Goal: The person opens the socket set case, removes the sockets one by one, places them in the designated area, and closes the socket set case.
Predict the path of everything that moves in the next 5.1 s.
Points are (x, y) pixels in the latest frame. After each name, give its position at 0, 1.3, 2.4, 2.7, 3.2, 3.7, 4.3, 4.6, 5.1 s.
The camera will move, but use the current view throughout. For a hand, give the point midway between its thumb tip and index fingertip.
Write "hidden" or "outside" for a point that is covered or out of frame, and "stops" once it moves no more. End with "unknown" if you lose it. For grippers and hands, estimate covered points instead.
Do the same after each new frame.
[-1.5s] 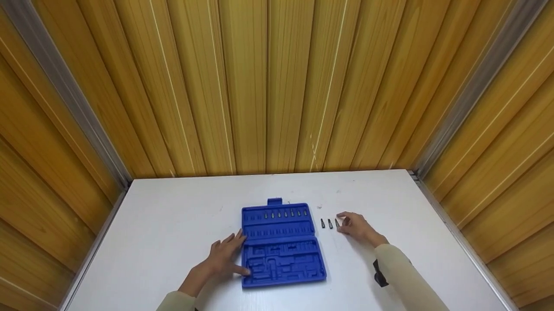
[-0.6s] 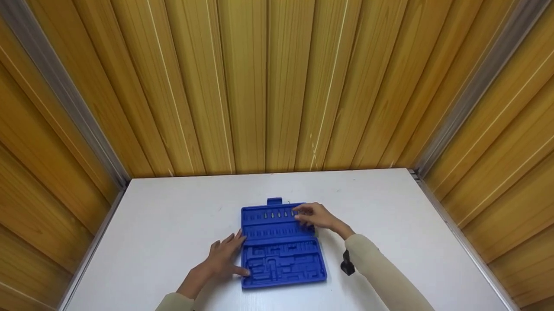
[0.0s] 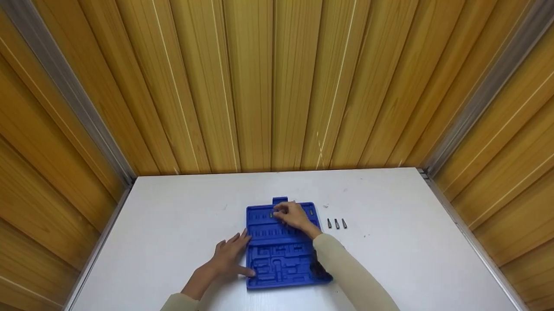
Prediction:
small metal bit socket: (271, 215) (271, 214) (291, 213) (299, 212) (317, 213) (341, 214) (352, 222) stops
right hand: (279, 214) (273, 218) (293, 211) (302, 212) (320, 216) (344, 217) (356, 225) stops

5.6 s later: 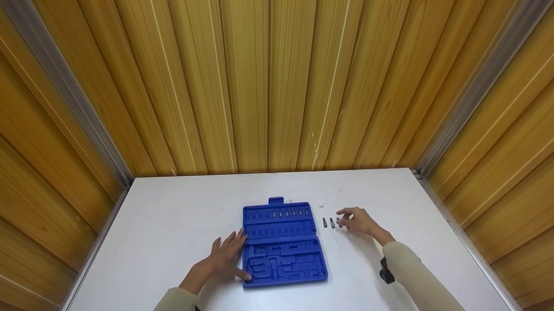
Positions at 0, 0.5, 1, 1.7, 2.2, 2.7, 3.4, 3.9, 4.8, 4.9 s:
small metal bit socket: (274, 213) (274, 213) (274, 213) (275, 213) (275, 212) (274, 214) (281, 215) (289, 210) (314, 218) (316, 217)
right hand: (342, 221) (310, 218) (282, 217) (279, 215) (279, 215) (278, 218) (285, 221) (295, 213) (317, 221) (319, 221)

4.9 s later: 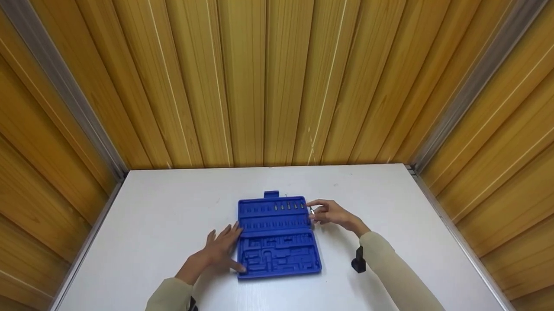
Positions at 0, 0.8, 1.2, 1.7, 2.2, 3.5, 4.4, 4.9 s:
small metal bit socket: (311, 211) (335, 208) (343, 214) (344, 211) (350, 212) (349, 217) stops
right hand: (314, 214) (339, 210) (347, 217) (348, 214) (353, 215) (345, 209) (287, 208) (280, 207)

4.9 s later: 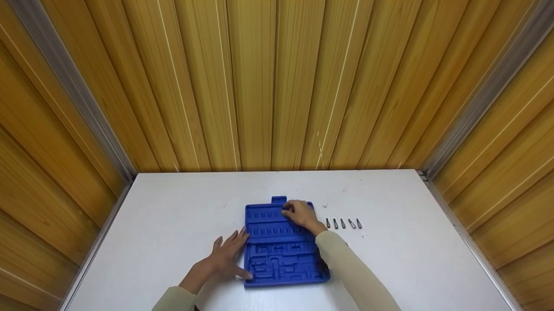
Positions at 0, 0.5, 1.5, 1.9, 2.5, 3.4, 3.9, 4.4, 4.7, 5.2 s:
small metal bit socket: (283, 212) (283, 212) (282, 211) (291, 207) (311, 207) (344, 210) (360, 216) (367, 221) (366, 223) (363, 224)
right hand: (288, 213) (287, 214) (288, 213) (296, 210) (314, 209) (348, 214) (364, 220) (371, 225) stops

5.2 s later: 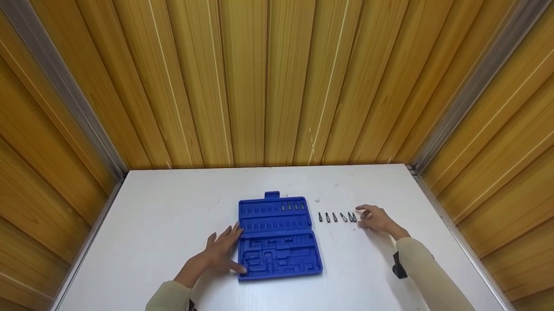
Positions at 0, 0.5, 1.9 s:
right hand: (362, 219) (343, 210) (289, 206)

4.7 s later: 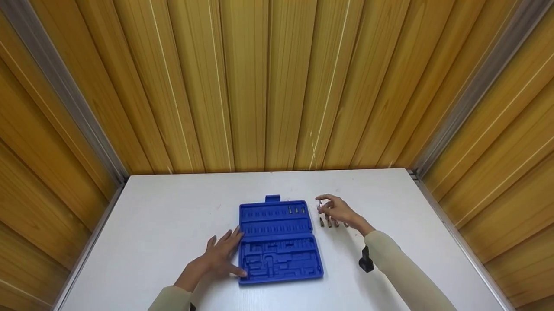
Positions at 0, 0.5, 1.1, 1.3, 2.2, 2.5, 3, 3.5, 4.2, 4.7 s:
small metal bit socket: (320, 204) (339, 207) (362, 217) (364, 221) stops
small metal bit socket: (290, 211) (290, 211) (290, 211) (290, 211) (290, 211) (290, 211) (290, 211) (290, 211) (290, 208) (301, 202)
right hand: (322, 207) (342, 210) (364, 220) (367, 224) (366, 219) (342, 209) (301, 209) (295, 212) (294, 213) (305, 204)

